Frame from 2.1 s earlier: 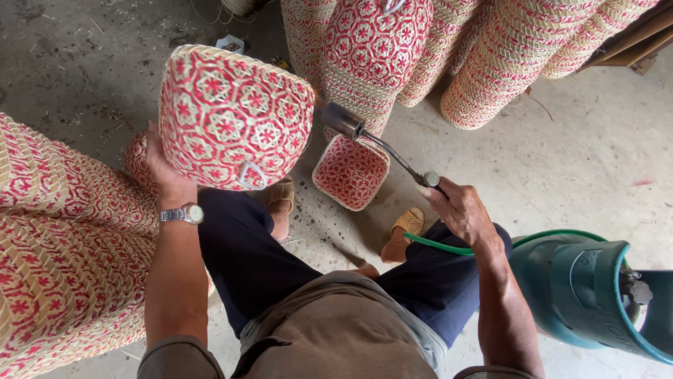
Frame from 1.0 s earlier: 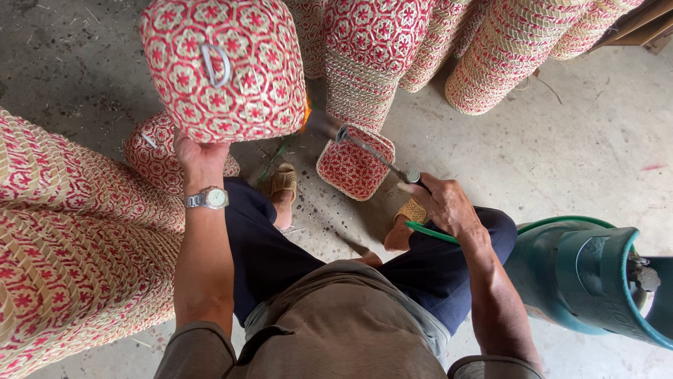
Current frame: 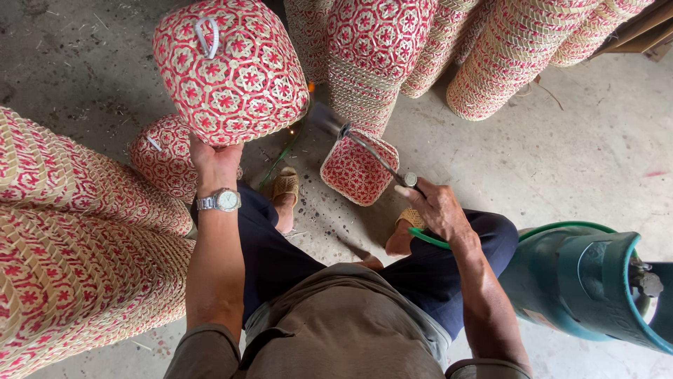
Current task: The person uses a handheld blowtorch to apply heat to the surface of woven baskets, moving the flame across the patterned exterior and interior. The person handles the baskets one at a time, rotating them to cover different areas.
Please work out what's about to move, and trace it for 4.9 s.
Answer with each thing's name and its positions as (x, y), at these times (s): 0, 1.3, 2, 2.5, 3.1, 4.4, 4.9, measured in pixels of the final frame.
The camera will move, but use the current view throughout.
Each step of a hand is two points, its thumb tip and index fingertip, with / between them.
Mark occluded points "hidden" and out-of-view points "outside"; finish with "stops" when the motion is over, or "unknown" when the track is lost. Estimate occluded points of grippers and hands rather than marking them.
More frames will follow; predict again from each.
metal blowtorch with green hose: (370, 151) (397, 116) (386, 111) (381, 115) (377, 88) (379, 145) (360, 165)
red patterned woven basket with white loop: (231, 72) (255, 127) (259, 95) (253, 85) (316, 125) (254, 101) (256, 99)
left hand: (191, 116)/(210, 99) (194, 87)/(201, 102) (275, 130)/(269, 112) (289, 136)/(282, 121) (361, 182)/(364, 170) (231, 145)/(231, 137) (241, 146)/(242, 139)
right hand: (402, 192)/(410, 195) (437, 151)/(449, 177) (420, 143)/(431, 147) (414, 152)/(422, 158) (365, 146)/(376, 154) (407, 185)/(417, 178) (395, 195)/(408, 195)

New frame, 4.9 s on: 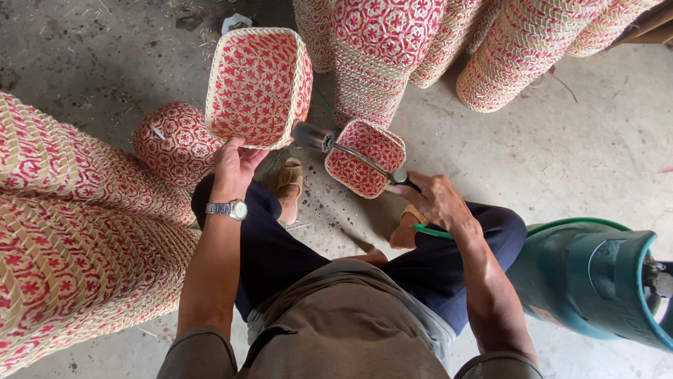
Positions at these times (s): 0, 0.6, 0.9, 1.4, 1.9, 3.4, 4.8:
metal blowtorch with green hose: (363, 158) (368, 149) (373, 127) (342, 104) (350, 130) (345, 150) (332, 140)
red patterned woven basket with white loop: (258, 88) (240, 83) (255, 88) (296, 107) (277, 104) (320, 136) (277, 101)
left hand: (242, 137)/(243, 130) (247, 143)/(216, 139) (255, 151)/(224, 141) (286, 159)/(262, 147) (280, 162)/(256, 155) (280, 167)/(275, 164) (284, 163)/(260, 152)
right hand: (397, 189)/(411, 189) (394, 187)/(403, 181) (393, 166)/(402, 163) (365, 147)/(380, 148) (371, 167)/(381, 162) (377, 176)/(390, 175) (352, 176)/(364, 168)

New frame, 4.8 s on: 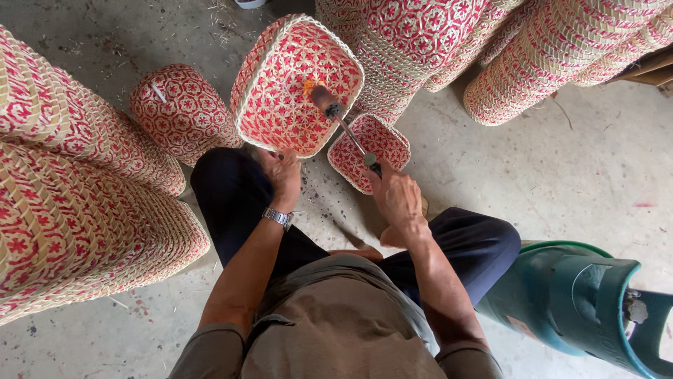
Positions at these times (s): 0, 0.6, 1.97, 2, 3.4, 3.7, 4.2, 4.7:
metal blowtorch with green hose: (351, 136) (374, 140) (402, 125) (401, 127) (370, 139) (401, 141) (427, 144) (415, 135)
red patterned woven basket with white loop: (297, 86) (284, 73) (306, 83) (306, 83) (353, 137) (357, 151) (270, 67) (290, 84)
left hand: (294, 151)/(271, 136) (284, 143)/(257, 124) (264, 102)/(263, 90) (264, 102)/(263, 90) (312, 175)/(310, 121) (305, 176)/(317, 151) (274, 108)/(265, 105) (244, 68)/(248, 81)
right hand: (367, 175)/(378, 169) (389, 185)/(401, 180) (418, 172)/(425, 170) (417, 172)/(426, 171) (388, 183)/(397, 179) (423, 186)/(430, 185) (443, 189)/(444, 192) (439, 184)/(441, 190)

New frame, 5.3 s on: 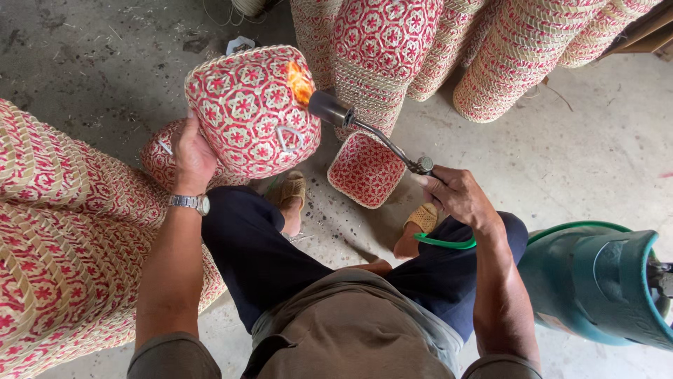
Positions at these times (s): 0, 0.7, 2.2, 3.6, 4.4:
metal blowtorch with green hose: (385, 140) (388, 136) (384, 139) (354, 131) (371, 146)
red patterned woven basket with white loop: (253, 112) (246, 106) (238, 81) (278, 124) (249, 105)
left hand: (189, 111)/(203, 99) (182, 116)/(202, 102) (176, 108)/(188, 91) (245, 122)/(255, 121) (206, 115)/(213, 110)
right hand: (421, 179)/(430, 193) (421, 177)/(429, 189) (415, 183)/(424, 197) (390, 166)/(397, 164) (407, 177)/(410, 176)

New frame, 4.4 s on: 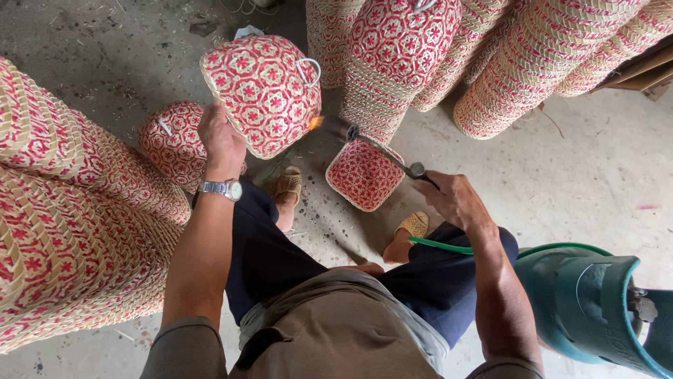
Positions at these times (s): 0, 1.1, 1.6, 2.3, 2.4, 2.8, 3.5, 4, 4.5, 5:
metal blowtorch with green hose: (383, 149) (374, 122) (376, 124) (359, 103) (363, 107) (363, 116) (430, 101) (570, 137) (552, 128) (548, 120)
red patterned woven basket with white loop: (262, 95) (242, 91) (172, 109) (174, 154) (175, 152) (167, 147) (159, 150) (171, 138) stops
left hand: (218, 100)/(225, 96) (204, 113)/(208, 100) (153, 143)/(154, 134) (177, 154)/(143, 145) (163, 145)/(147, 132) (132, 132)/(125, 111) (182, 143)/(132, 121) (351, 149)/(345, 137) (383, 139)/(382, 150) (363, 165)/(362, 163)
right hand: (416, 184)/(418, 183) (402, 165)/(409, 177) (400, 166)/(404, 186) (379, 148)/(383, 164) (380, 149)/(386, 168) (381, 157)/(385, 174) (423, 155)/(423, 154) (526, 180)/(513, 178) (518, 162)/(505, 163) (520, 157)/(505, 159)

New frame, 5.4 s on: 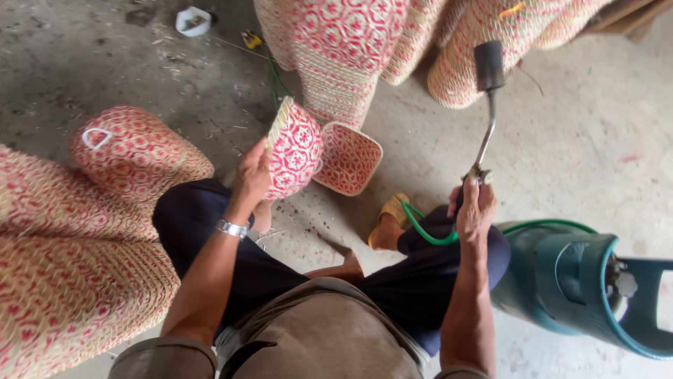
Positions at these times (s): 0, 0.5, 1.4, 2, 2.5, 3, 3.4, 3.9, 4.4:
metal blowtorch with green hose: (491, 126) (363, 152) (356, 146) (372, 147) (375, 133) (368, 155) (368, 166) (355, 170) (342, 174)
red patterned woven basket with white loop: (291, 151) (227, 140) (205, 126) (200, 105) (205, 115) (197, 105) (190, 90) (197, 80) (201, 82)
left hand: (271, 150)/(270, 138) (166, 121)/(172, 142) (103, 114)/(118, 142) (112, 122)/(136, 98) (145, 128)/(143, 105) (127, 125)/(150, 95) (119, 128)/(149, 96) (151, 126)/(176, 96) (144, 133)/(165, 101)
right hand: (472, 174)/(461, 181) (402, 200)/(412, 207) (399, 192)/(408, 201) (411, 196)/(420, 210) (414, 187)/(422, 203) (413, 205)/(421, 217) (409, 210)/(422, 224) (383, 216)/(393, 218) (379, 218)/(386, 215)

